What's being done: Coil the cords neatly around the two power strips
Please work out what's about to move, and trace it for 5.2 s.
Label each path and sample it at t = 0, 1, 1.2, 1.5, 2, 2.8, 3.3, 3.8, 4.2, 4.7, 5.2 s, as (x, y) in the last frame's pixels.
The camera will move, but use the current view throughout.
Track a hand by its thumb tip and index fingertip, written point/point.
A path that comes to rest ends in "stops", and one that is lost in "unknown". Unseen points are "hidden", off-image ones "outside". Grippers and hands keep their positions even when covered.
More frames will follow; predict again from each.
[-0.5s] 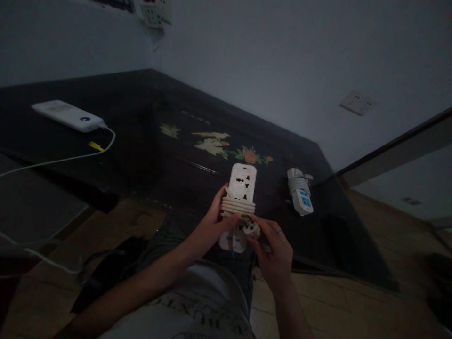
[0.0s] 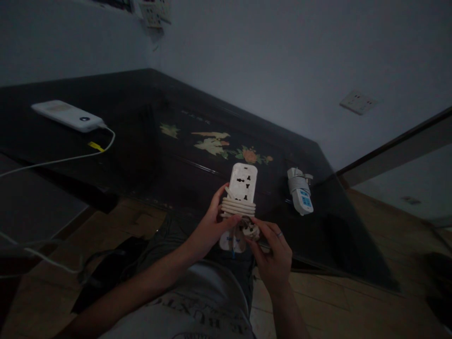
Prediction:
left hand: (240, 214)/(228, 187) (239, 213)/(222, 189) (238, 214)/(221, 191) (238, 215)/(221, 192) (238, 216)/(234, 203) (242, 216)/(236, 205) (240, 212)/(229, 194) (239, 213)/(229, 197) (239, 212)/(234, 200) (241, 214)/(233, 198) (238, 211)/(229, 197)
right hand: (250, 236)/(250, 220) (249, 240)/(251, 221) (250, 241)/(251, 221) (250, 238)/(249, 219) (253, 237)/(248, 216) (259, 237)/(249, 215) (266, 228)/(269, 207) (261, 231)/(260, 217) (261, 232)/(257, 220) (260, 232)/(258, 220) (256, 231)/(257, 220)

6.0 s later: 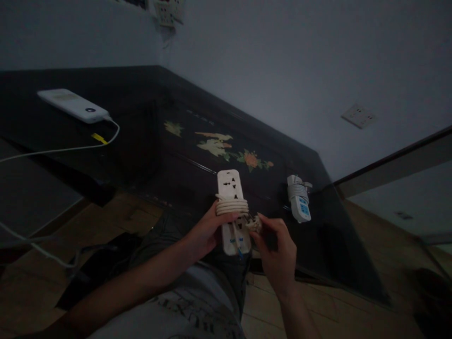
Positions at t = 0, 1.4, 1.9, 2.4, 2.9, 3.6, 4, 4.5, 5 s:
white power strip with coiled cord and plug: (232, 211) (237, 215) (233, 208) (235, 209) (244, 209) (245, 206) (245, 208) (243, 210) (245, 214)
left hand: (239, 214)/(235, 202) (238, 219)/(238, 200) (235, 208)/(233, 197) (238, 207)/(233, 197) (245, 207)/(238, 191) (245, 206)/(235, 186) (245, 208)/(231, 185) (239, 216)/(233, 188) (236, 218)/(234, 192)
right hand: (255, 229)/(258, 215) (276, 209)/(269, 202) (256, 230)/(260, 214) (250, 231)/(244, 214) (259, 235)/(252, 217) (259, 234)/(256, 213) (260, 238)/(255, 218) (258, 240)/(250, 224) (262, 247)/(251, 229)

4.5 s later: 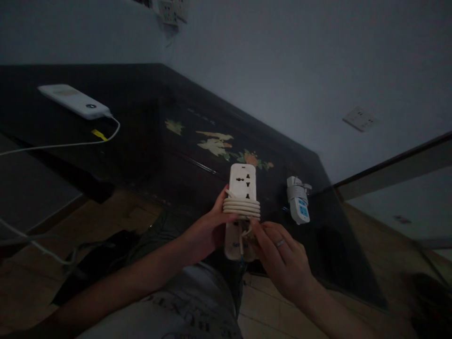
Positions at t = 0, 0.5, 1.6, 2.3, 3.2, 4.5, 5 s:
left hand: (237, 216)/(232, 188) (235, 217)/(233, 191) (233, 219)/(230, 183) (234, 217)/(229, 181) (237, 219)/(230, 180) (242, 227)/(253, 211) (244, 229)/(254, 218)
right hand: (255, 241)/(248, 224) (259, 247)/(248, 229) (262, 249)/(251, 232) (264, 253)/(251, 235) (269, 258)/(257, 236) (258, 247)/(252, 227) (258, 248)/(249, 233)

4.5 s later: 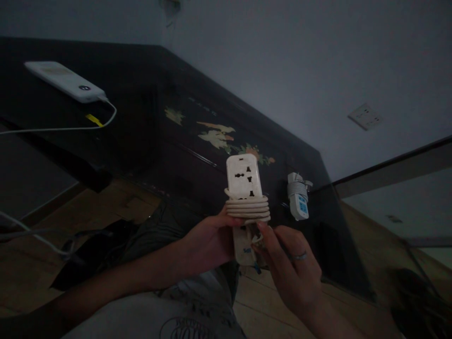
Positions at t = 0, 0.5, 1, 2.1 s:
left hand: (245, 222)/(256, 205) (247, 224)/(257, 213) (246, 217)/(253, 210) (244, 224)/(245, 202)

